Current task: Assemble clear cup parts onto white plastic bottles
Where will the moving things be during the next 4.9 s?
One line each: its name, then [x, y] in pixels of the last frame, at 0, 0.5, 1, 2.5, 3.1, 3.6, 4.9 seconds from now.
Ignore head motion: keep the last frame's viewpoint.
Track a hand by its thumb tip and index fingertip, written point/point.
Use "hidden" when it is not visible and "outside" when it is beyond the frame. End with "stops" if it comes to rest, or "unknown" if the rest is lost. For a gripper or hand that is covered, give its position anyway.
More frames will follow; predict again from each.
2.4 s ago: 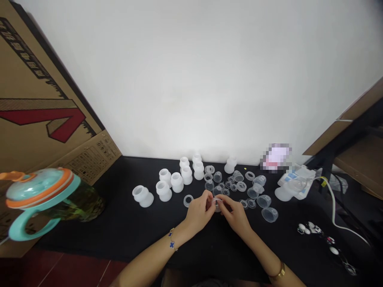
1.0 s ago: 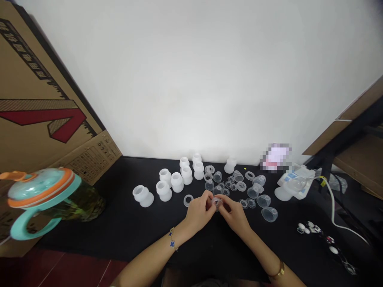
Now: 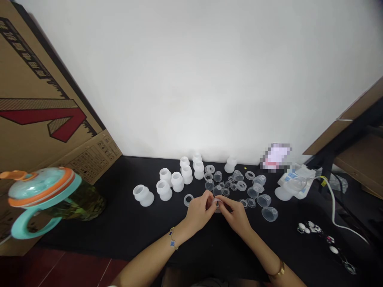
left hand: [215, 201]/[214, 203] [215, 202]/[215, 199] [214, 204]/[215, 199] [218, 204]/[218, 191] [221, 205]/[219, 192] [220, 202]/[221, 190] [215, 193]/[217, 190]
right hand: [219, 202]/[212, 199] [218, 202]/[212, 197] [218, 203]/[213, 197] [220, 201]/[219, 198] stops

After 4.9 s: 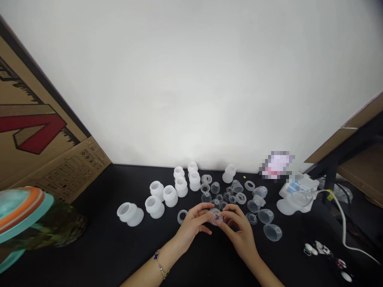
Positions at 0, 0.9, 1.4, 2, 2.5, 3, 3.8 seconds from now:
clear plastic collar with nipple: [216, 216] [216, 211] [217, 211] [218, 211] [219, 211] [221, 207] [224, 206]
white plastic bottle: [181, 187] [181, 187] [181, 187] [181, 187] [183, 191] [198, 198] [209, 202]
left hand: [212, 212]/[214, 206] [211, 211]/[212, 206] [206, 209]/[208, 202] [196, 199]/[191, 185] [191, 198]/[192, 188] [194, 204]/[200, 198] [210, 208]/[203, 184]
right hand: [219, 221]/[217, 216] [217, 218]/[216, 206] [220, 216]/[218, 205] [221, 216]/[220, 204] [220, 216]/[220, 205] [226, 209]/[219, 203] [232, 203]/[220, 201]

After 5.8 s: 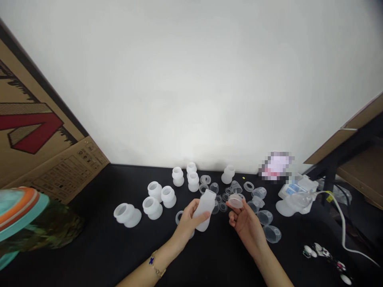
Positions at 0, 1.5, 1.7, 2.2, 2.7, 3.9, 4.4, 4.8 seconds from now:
clear plastic collar with nipple: [236, 201] [232, 203] [229, 204] [226, 206] [225, 206] [229, 209] stops
white plastic bottle: [205, 210] [211, 218] [212, 220] [212, 221] [212, 221] [214, 224] stops
left hand: [210, 210]/[208, 208] [217, 220]/[217, 214] [219, 222]/[219, 218] [218, 224]/[218, 220] [218, 224]/[218, 220] [220, 228]/[220, 221] stops
right hand: [242, 198]/[232, 201] [237, 202]/[231, 198] [233, 206]/[230, 199] [229, 209]/[226, 200] [229, 209]/[224, 199] [236, 202]/[229, 197] [236, 203]/[231, 198] [238, 203]/[233, 200]

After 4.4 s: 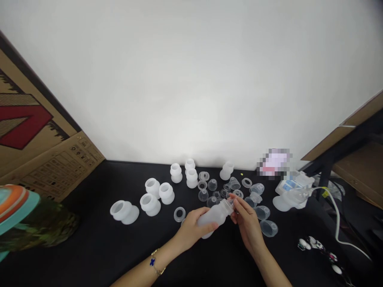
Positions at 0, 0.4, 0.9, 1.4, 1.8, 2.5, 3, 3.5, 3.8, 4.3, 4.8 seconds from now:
right hand: [234, 200]/[229, 194] [236, 199]/[232, 196] [235, 199]/[231, 199] [235, 200]/[232, 201] [234, 201]/[234, 204] [238, 199]/[232, 198] [237, 200]/[234, 200] [236, 201]/[234, 200] [236, 201]/[234, 201] [235, 201]/[236, 205] [234, 201]/[237, 208]

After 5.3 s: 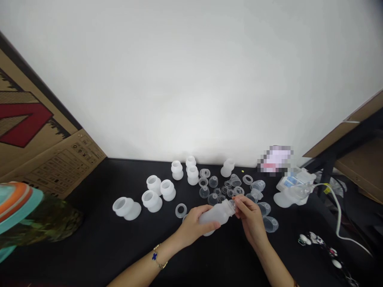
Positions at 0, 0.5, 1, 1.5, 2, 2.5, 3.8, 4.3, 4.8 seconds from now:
left hand: [221, 224]/[220, 216] [222, 227]/[220, 216] [218, 226]/[217, 207] [218, 224]/[216, 206] [218, 220]/[221, 221] [221, 226]/[221, 216] [221, 224]/[218, 212] [216, 219]/[223, 223] [220, 226]/[224, 224]
right hand: [235, 198]/[234, 203] [234, 199]/[240, 211] [234, 198]/[241, 212] [233, 198]/[235, 205] [227, 213]/[221, 201] [226, 213]/[222, 202] [223, 209]/[221, 201] [227, 214]/[220, 204] [228, 216]/[221, 205]

